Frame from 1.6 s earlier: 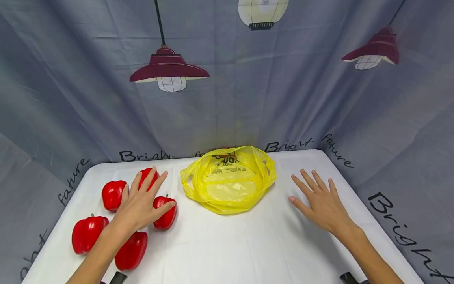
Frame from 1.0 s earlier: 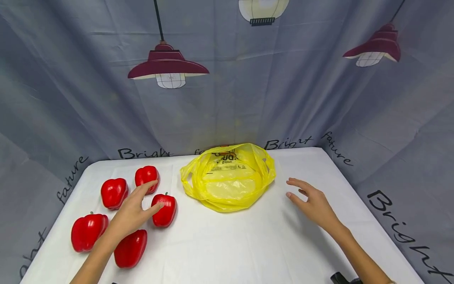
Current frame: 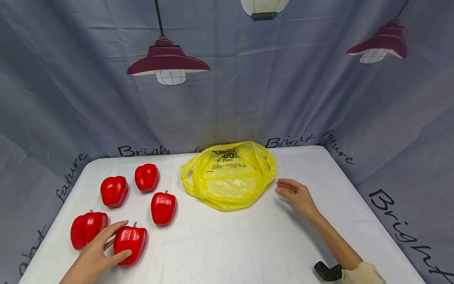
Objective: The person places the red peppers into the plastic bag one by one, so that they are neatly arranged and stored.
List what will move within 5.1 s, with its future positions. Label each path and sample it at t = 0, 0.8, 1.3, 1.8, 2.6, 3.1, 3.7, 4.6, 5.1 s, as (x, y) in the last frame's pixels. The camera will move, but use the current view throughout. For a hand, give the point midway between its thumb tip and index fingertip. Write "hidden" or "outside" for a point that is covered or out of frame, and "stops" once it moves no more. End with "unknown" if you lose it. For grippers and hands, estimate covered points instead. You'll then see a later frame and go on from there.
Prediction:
red bell pepper: (131, 245) (131, 243) (132, 243) (148, 217) (216, 177) (232, 165) (237, 157) (242, 159) (243, 159)
left hand: (136, 238) (136, 238) (136, 238) (149, 211) (216, 171) (235, 160) (240, 152) (245, 153) (247, 153)
right hand: (283, 185) (276, 182) (270, 184) (270, 185) stops

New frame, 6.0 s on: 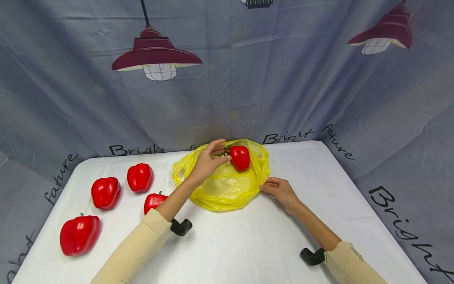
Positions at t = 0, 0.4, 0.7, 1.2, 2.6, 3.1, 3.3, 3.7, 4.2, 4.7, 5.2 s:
red bell pepper: (155, 204) (155, 204) (155, 204) (155, 204) (157, 211) (158, 210) (159, 207) (165, 195) (183, 181) (204, 170) (215, 162)
left hand: (233, 148) (213, 157) (191, 165) (159, 186) (159, 202) (159, 202) (160, 199) (165, 189) (184, 176) (205, 164) (217, 156)

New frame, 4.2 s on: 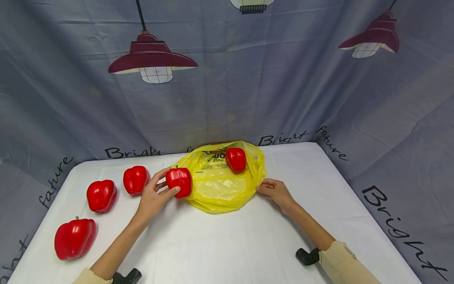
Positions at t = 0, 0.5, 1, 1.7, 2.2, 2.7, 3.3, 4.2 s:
red bell pepper: (179, 182) (200, 171) (212, 163) (216, 161) stops
left hand: (181, 178) (201, 166) (214, 158) (219, 156) (219, 156) (220, 156) (220, 156) (196, 160)

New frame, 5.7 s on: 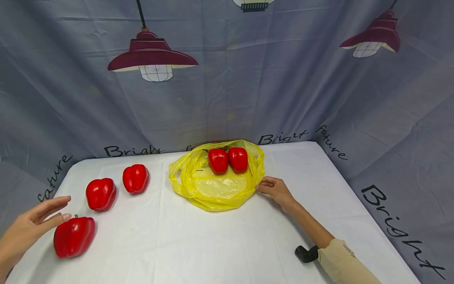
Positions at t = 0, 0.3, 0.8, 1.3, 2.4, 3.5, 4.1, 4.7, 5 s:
red bell pepper: (75, 237) (75, 237) (75, 238) (75, 238) (132, 194) (193, 161) (198, 163) stops
left hand: (76, 204) (78, 220) (79, 227) (77, 229) (131, 187) (196, 156) (202, 157) stops

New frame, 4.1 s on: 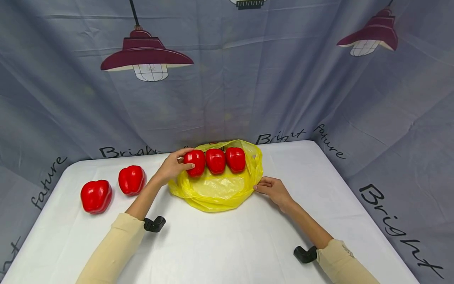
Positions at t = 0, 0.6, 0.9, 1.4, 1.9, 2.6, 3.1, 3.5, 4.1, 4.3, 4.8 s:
left hand: (199, 157) (200, 158) (200, 158) (189, 154) (155, 151) (98, 174) (91, 188) (93, 188) (97, 189) (96, 189) (94, 180)

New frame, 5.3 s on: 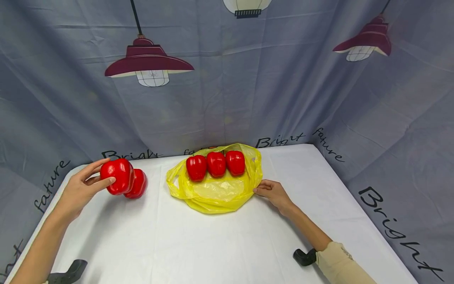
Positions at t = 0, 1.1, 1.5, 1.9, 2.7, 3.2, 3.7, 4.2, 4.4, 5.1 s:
red bell pepper: (117, 176) (209, 178) (223, 182) (229, 184) (232, 184) stops
left hand: (117, 169) (213, 170) (228, 175) (234, 177) (237, 176) (237, 176) (238, 175) (231, 175) (220, 174) (147, 161)

